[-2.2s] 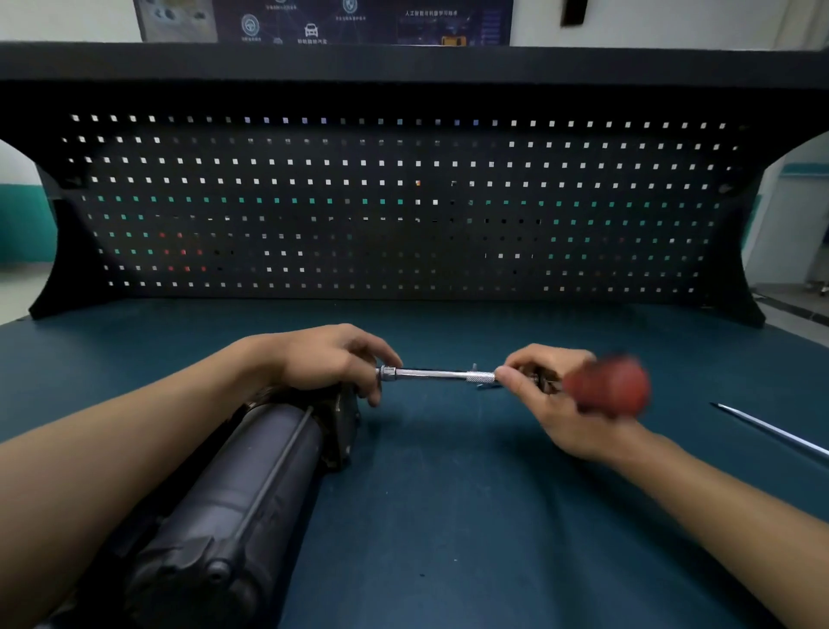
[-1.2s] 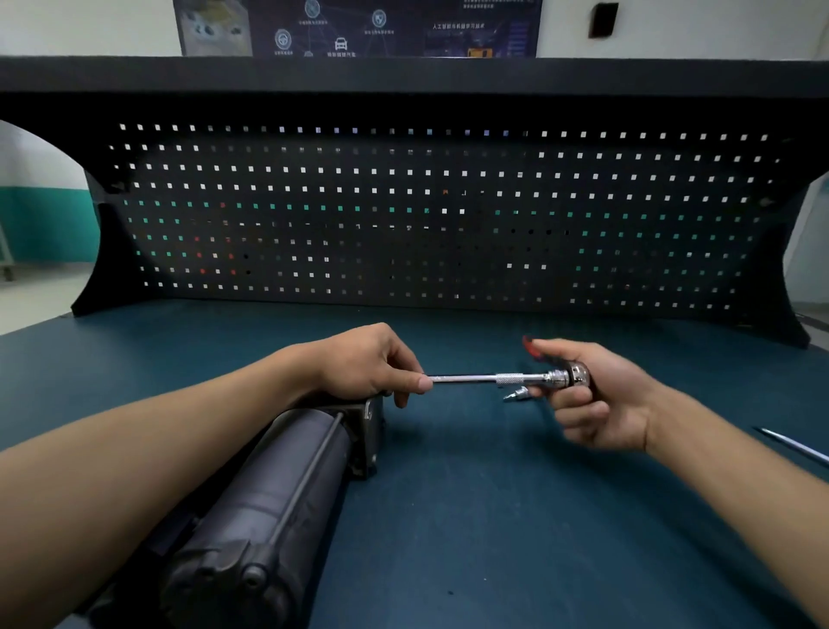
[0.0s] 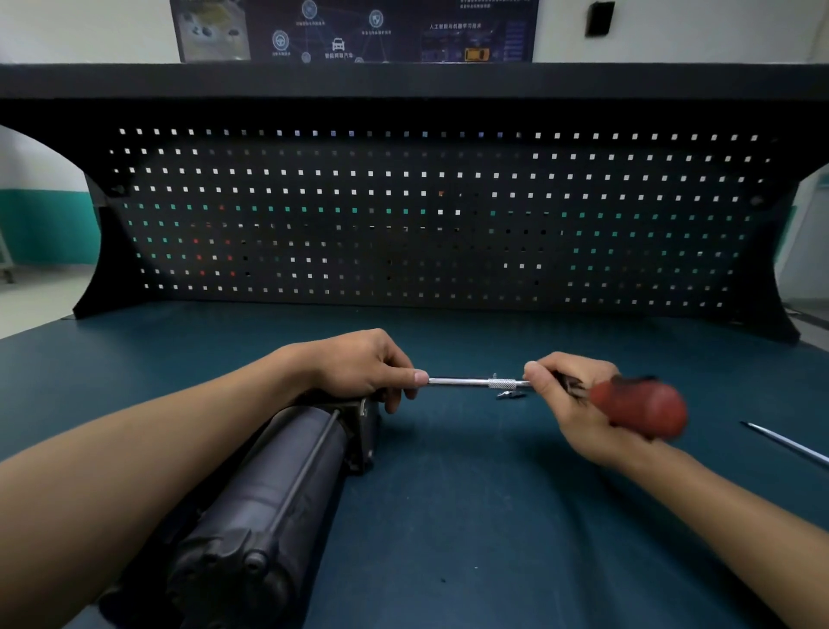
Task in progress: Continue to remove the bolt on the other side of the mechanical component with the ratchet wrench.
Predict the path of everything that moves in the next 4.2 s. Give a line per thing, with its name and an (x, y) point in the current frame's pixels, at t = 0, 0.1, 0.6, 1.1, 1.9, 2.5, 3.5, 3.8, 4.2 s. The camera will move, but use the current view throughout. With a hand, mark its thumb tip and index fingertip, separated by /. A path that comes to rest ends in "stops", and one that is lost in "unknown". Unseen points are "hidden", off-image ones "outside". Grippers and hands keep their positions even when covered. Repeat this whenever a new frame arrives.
red-handled ratchet wrench with extension bar: (573, 386) (580, 375) (566, 354) (562, 381) (564, 375) (571, 373) (593, 363) (584, 394) (591, 391)
left hand: (432, 373)/(412, 397) (432, 375)/(411, 398) (431, 379)/(410, 399) (431, 375)/(411, 397) (423, 360)/(410, 399) (424, 371)/(397, 397) (432, 335)/(428, 402) (430, 343)/(424, 405) (439, 378)/(412, 407)
right hand: (526, 366)/(526, 390) (528, 355)/(529, 398) (529, 343)/(528, 394) (541, 344)/(539, 381) (514, 385)/(517, 369) (512, 370)/(509, 404) (530, 363)/(542, 388) (527, 374)/(533, 389) (521, 372)/(550, 417)

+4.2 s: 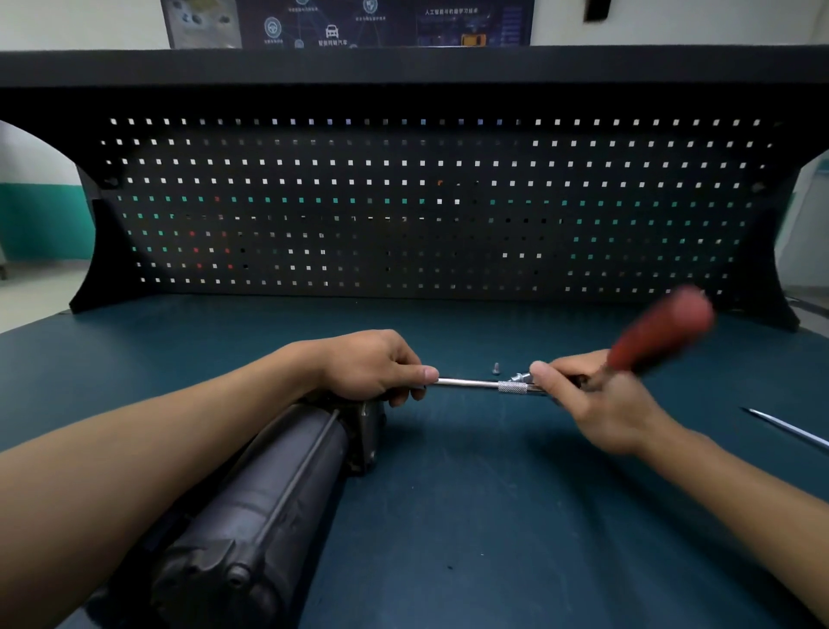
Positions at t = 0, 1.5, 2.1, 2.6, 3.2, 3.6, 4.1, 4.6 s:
red-handled ratchet wrench with extension bar: (595, 380) (586, 407) (573, 353) (563, 391) (574, 389) (581, 367) (564, 388) (576, 364)
left hand: (442, 370)/(416, 399) (430, 377)/(424, 394) (432, 381)/(415, 400) (431, 383)/(421, 395) (432, 375)/(415, 395) (433, 373)/(406, 395) (432, 376)/(406, 399) (433, 365)/(412, 401)
right hand: (524, 362)/(554, 407) (521, 373)/(523, 379) (519, 356)/(528, 405) (516, 368)/(534, 401) (511, 390)/(513, 383) (508, 378)/(514, 387) (522, 355)/(527, 389) (514, 380)/(518, 386)

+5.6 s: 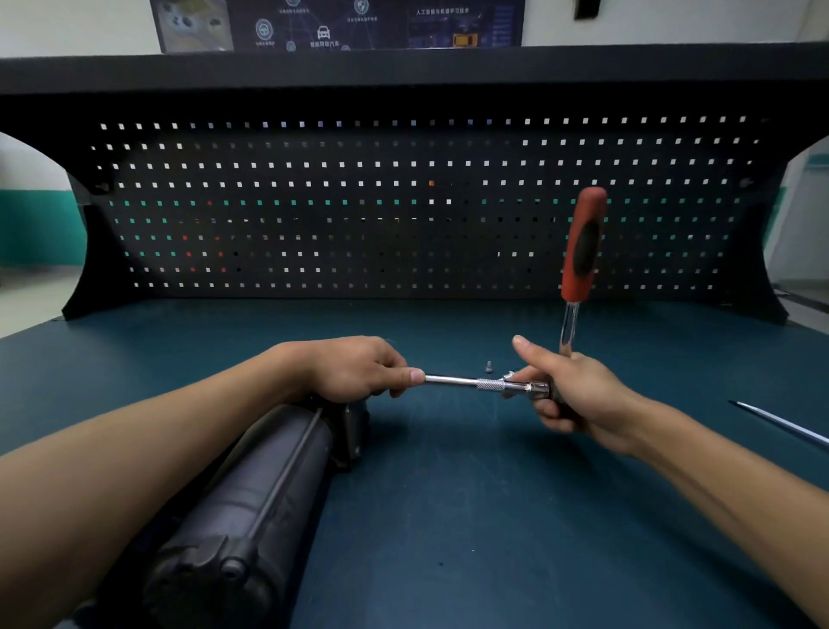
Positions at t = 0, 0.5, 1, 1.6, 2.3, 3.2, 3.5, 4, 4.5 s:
red-handled ratchet wrench with extension bar: (566, 345) (555, 347) (558, 359) (546, 399) (571, 359) (544, 386) (544, 387) (565, 363) (563, 372)
left hand: (426, 370)/(392, 395) (426, 372)/(393, 395) (422, 365)/(395, 395) (415, 353)/(388, 396) (424, 367)/(393, 399) (423, 381)/(403, 396) (423, 385)/(405, 394) (422, 379)/(409, 401) (416, 384)/(398, 404)
right hand: (513, 338)/(500, 397) (529, 343)/(496, 385) (520, 366)/(507, 378) (501, 388)/(503, 394) (526, 342)/(527, 396) (511, 367)/(516, 407) (514, 368)/(529, 399) (512, 358)/(544, 397) (504, 370)/(540, 404)

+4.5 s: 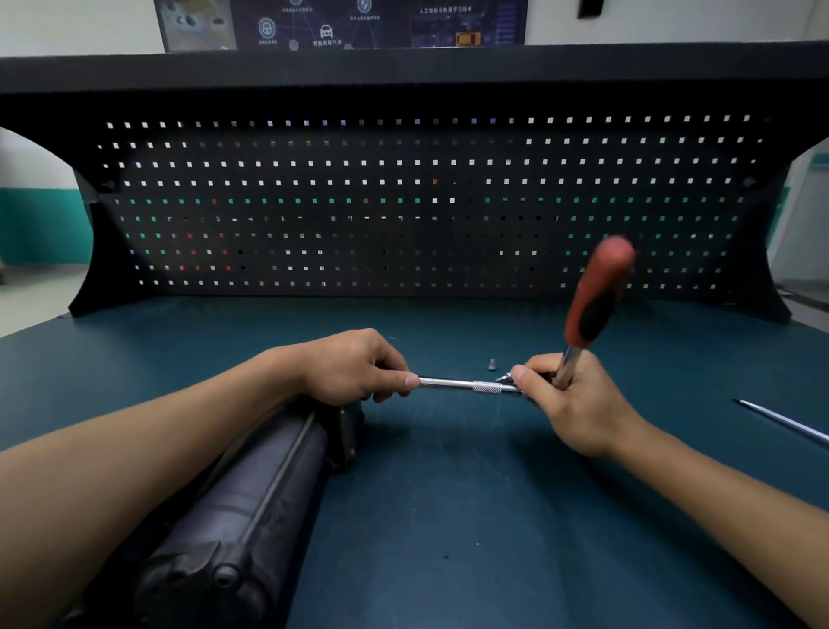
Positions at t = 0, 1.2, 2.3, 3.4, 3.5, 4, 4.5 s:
red-handled ratchet wrench with extension bar: (566, 367) (558, 351) (561, 352) (563, 385) (558, 385) (561, 391) (549, 374)
right hand: (508, 366)/(544, 399) (506, 361)/(522, 395) (505, 356)/(521, 396) (500, 384)/(503, 388) (504, 384)/(503, 383) (502, 383)/(501, 368) (517, 339)/(508, 387)

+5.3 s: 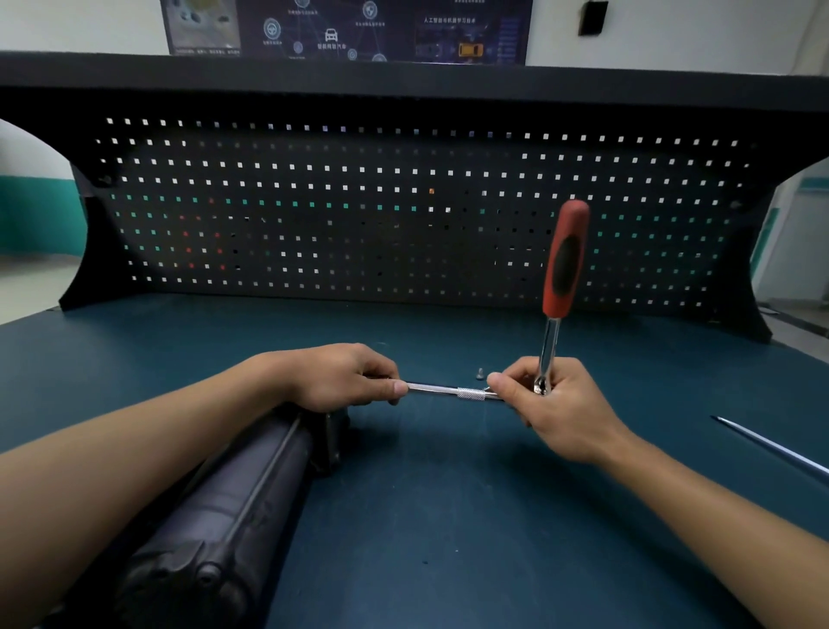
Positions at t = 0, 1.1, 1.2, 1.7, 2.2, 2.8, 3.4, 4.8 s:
red-handled ratchet wrench with extension bar: (545, 367) (545, 354) (540, 351) (535, 356) (544, 399) (545, 363) (529, 393) (539, 414)
right hand: (489, 376)/(499, 400) (508, 343)/(489, 394) (511, 337)/(485, 398) (496, 367)/(484, 382) (490, 382)/(477, 369) (498, 344)/(487, 394) (497, 358)/(476, 416) (481, 385)/(479, 376)

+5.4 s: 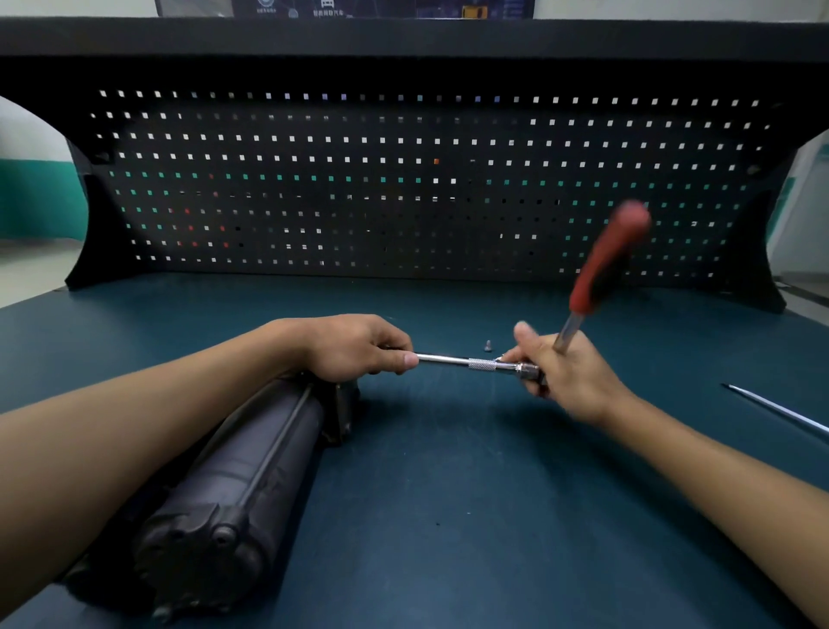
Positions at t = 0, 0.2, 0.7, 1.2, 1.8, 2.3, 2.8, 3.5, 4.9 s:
red-handled ratchet wrench with extension bar: (562, 344) (549, 353) (551, 343) (551, 380) (552, 376) (555, 371) (565, 331) (586, 337) (539, 350)
small silver bolt: hidden hidden hidden hidden (368, 352) (367, 352) (379, 341) (394, 327) (464, 364)
left hand: (418, 360)/(397, 376) (417, 361)/(396, 377) (416, 364)/(399, 374) (416, 336)/(406, 364) (361, 360)/(360, 366) (359, 354)/(360, 360) (378, 355)/(372, 364) (384, 346)/(374, 343) (389, 354)/(388, 373)
right hand: (514, 318)/(503, 374) (513, 318)/(499, 371) (495, 357)/(496, 366) (500, 357)/(495, 343) (500, 364)/(497, 358) (500, 355)/(499, 355) (520, 312)/(511, 359) (548, 322)/(540, 361) (505, 345)/(510, 392)

